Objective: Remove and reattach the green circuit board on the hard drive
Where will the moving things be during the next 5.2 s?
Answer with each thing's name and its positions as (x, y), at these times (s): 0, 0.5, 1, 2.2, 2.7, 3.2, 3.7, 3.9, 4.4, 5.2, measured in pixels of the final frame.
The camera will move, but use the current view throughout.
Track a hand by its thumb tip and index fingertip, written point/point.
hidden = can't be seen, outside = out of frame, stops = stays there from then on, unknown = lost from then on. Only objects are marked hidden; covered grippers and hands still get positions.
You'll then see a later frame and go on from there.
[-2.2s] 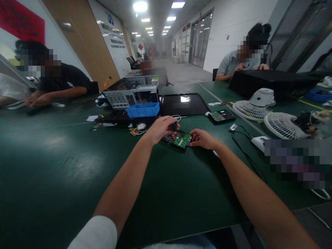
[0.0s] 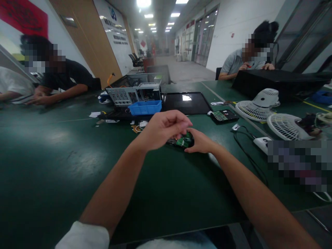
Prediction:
black hard drive: hidden (173, 144) (169, 152) (104, 145) (70, 145) (83, 141) (84, 141) (87, 138) (157, 144) (182, 148)
green circuit board: hidden (180, 144) (181, 150) (105, 138) (70, 138) (82, 135) (105, 134) stops
green-handled screwdriver: hidden (189, 145) (193, 143) (193, 133) (193, 133) (193, 132) (194, 132) (195, 130) (194, 132) (202, 132)
left hand: (183, 131)/(187, 131) (168, 126)/(170, 134) (159, 139)/(174, 155) (92, 140)/(113, 139) (63, 139)/(80, 139) (84, 133)/(89, 139) (89, 132)/(90, 136) (85, 128)/(97, 131) (149, 136)/(163, 141) (175, 123)/(181, 135)

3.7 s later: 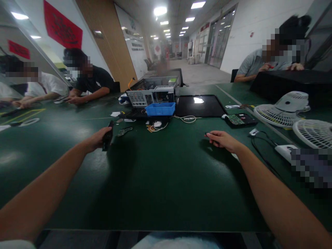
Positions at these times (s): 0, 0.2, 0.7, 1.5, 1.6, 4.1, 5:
black hard drive: (108, 136) (111, 134) (171, 143) (196, 149) (196, 149) stops
green circuit board: (124, 131) (124, 131) (124, 131) (124, 131) (124, 131) (125, 132) (135, 130)
green-handled screwdriver: (207, 134) (209, 132) (208, 135) (216, 135) (216, 134) stops
left hand: (112, 129)/(113, 133) (111, 125)/(119, 129) (165, 136)/(177, 141) (190, 124)/(194, 136) (188, 125)/(192, 135) (123, 131)/(121, 133) (131, 132)/(134, 132)
right hand: (207, 134)/(206, 137) (206, 133)/(207, 136) (200, 137)/(197, 133) (207, 139)/(205, 138) (208, 140)/(207, 139) (210, 136)/(210, 135) (210, 136)/(210, 135)

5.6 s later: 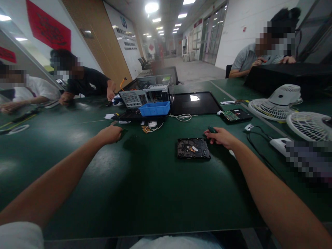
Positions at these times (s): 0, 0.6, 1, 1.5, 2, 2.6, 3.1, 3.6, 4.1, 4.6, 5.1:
green circuit board: (129, 134) (129, 136) (140, 136) (156, 137) (170, 140) (202, 135) (211, 133) (213, 133) (210, 136) (207, 144) (205, 145)
green-handled screwdriver: (212, 130) (212, 130) (212, 131) (212, 131) (212, 131) (210, 130) (218, 129) (219, 128) (217, 130) (211, 133) (210, 135)
right hand: (206, 134)/(205, 133) (206, 134)/(205, 133) (206, 134)/(205, 133) (205, 135)/(205, 133) (205, 135)/(205, 134) (202, 135)/(204, 132) (213, 131)/(216, 132) (215, 131)/(219, 132) (213, 134)/(212, 128) (207, 138)/(205, 131) (206, 141)/(203, 133)

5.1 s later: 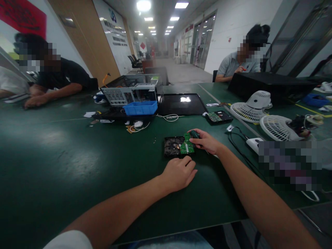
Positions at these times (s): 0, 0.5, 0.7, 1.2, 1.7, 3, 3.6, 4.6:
black hard drive: (178, 146) (178, 146) (178, 146) (179, 147) (179, 147) (179, 138) stops
left hand: (196, 171)/(194, 166) (193, 169)/(195, 160) (192, 168)/(194, 156) (190, 167)/(192, 156) (191, 167)/(191, 158) (186, 158)/(185, 145) (154, 136)/(155, 136) (152, 141)/(158, 139)
right hand: (190, 141)/(188, 133) (188, 141)/(188, 134) (189, 142)/(188, 133) (188, 141)/(188, 136) (188, 142)/(188, 137) (192, 141)/(197, 143) (192, 136)/(194, 138) (192, 136)/(194, 140)

